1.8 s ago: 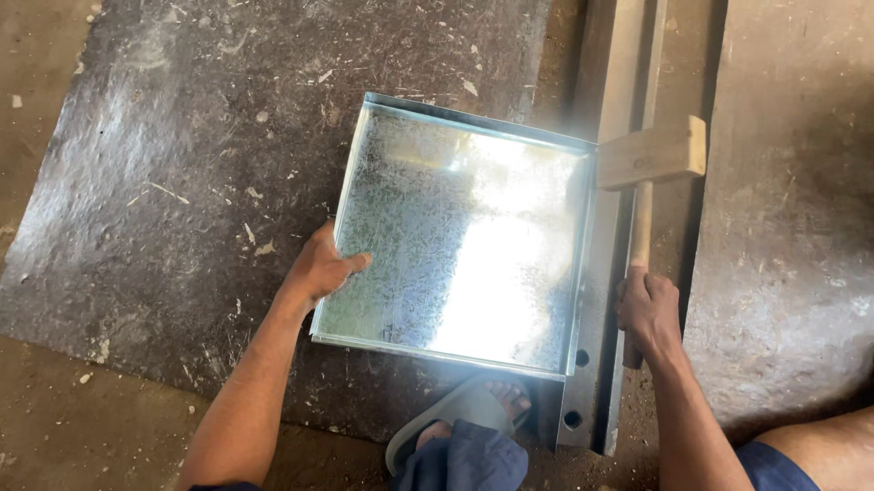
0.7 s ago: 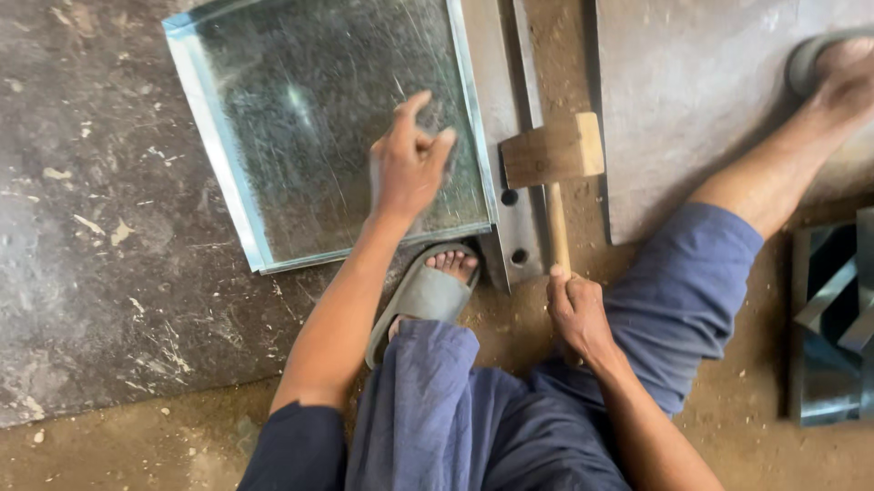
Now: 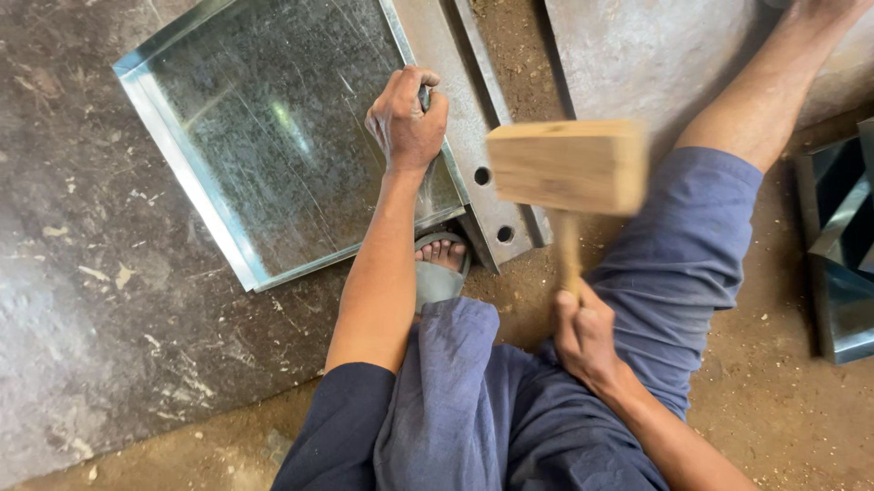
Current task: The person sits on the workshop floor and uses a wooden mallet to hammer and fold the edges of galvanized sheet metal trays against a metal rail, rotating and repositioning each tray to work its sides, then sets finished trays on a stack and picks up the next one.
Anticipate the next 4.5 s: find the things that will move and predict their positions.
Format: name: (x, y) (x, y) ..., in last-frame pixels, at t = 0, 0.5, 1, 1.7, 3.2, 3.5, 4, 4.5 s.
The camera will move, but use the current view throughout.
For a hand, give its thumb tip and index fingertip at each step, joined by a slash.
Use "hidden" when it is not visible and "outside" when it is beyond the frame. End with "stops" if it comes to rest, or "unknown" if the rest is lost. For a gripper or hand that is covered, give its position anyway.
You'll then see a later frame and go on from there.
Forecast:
wooden mallet: (567, 194) (624, 209) (603, 181) (686, 220) outside outside outside outside
left hand: (429, 90)/(429, 81) (432, 89)/(430, 84) (433, 88)/(429, 84) (434, 90)/(431, 84) (430, 51)/(387, 4) (428, 49)/(385, 1) (429, 48)/(386, 1) (393, 56)/(352, 16)
right hand: (565, 292)/(555, 301) (562, 293)/(555, 306) (578, 288)/(565, 307) (569, 289)/(562, 305) (501, 19)/(500, 58) (494, 9)/(489, 57) outside/(498, 15) (522, 92)/(517, 129)

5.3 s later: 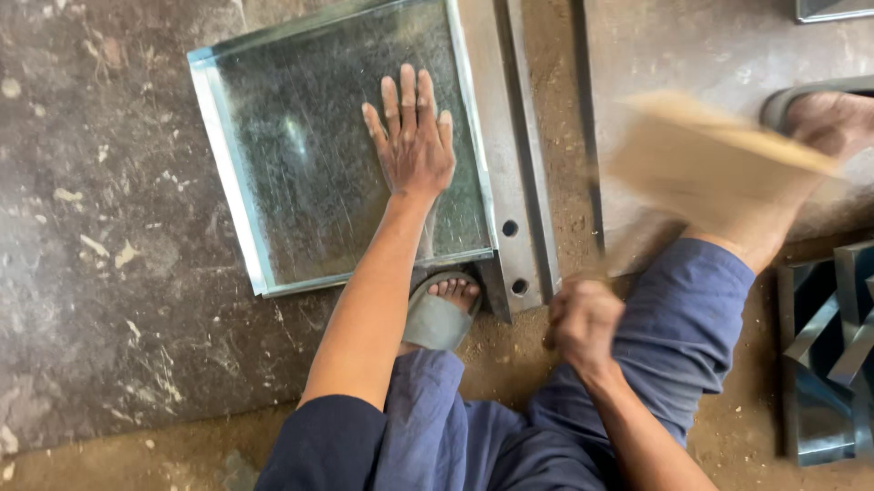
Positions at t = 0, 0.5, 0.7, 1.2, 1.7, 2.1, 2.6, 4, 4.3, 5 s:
square galvanized sheet metal tray: (348, 143) (346, 147) (346, 148) (344, 143) (349, 145) (344, 145) (346, 145) (407, 108) (399, 108) (395, 99)
wooden mallet: (690, 188) (644, 220) (584, 234) (568, 206) (659, 145) (555, 113) (646, 44) hidden hidden (624, 128)
left hand: (444, 117)/(420, 74) (445, 115)/(420, 71) (447, 118)/(422, 75) (448, 115)/(422, 69) (447, 112)/(420, 66) (444, 113)/(418, 66) (446, 111)/(417, 64) (496, 201)/(524, 151) (407, 240)/(437, 206) (380, 212)/(397, 206)
right hand: (581, 275)/(568, 297) (595, 311)/(576, 328) (582, 326)/(567, 347) (580, 289)/(565, 308) (583, 236)/(567, 260) (566, 205)/(557, 230) (570, 161)/(560, 182) unknown

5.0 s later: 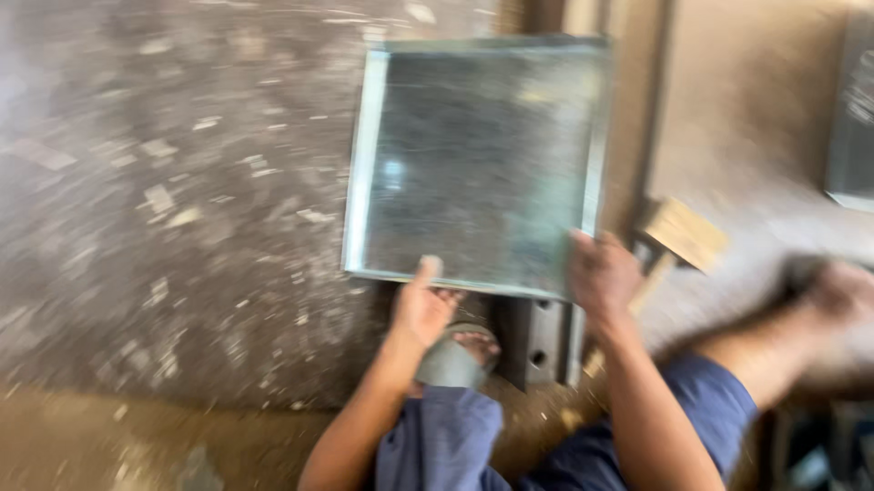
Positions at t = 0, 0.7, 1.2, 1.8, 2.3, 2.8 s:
square galvanized sheet metal tray: (475, 166) (436, 195) (366, 212) (372, 224) (376, 198) (391, 171)
wooden mallet: (673, 251) (673, 251) (679, 260) (644, 314) (597, 355) (614, 277)
left hand: (427, 261)/(443, 260) (518, 347)/(515, 326) (527, 318)/(526, 322) (530, 318)/(529, 325) (525, 320)/(523, 320) (520, 315)/(519, 307)
right hand: (579, 237)/(592, 258) (545, 251)/(550, 276) (598, 281)/(612, 289) (598, 394)/(590, 413) (567, 423)/(558, 437) (594, 383)/(581, 400)

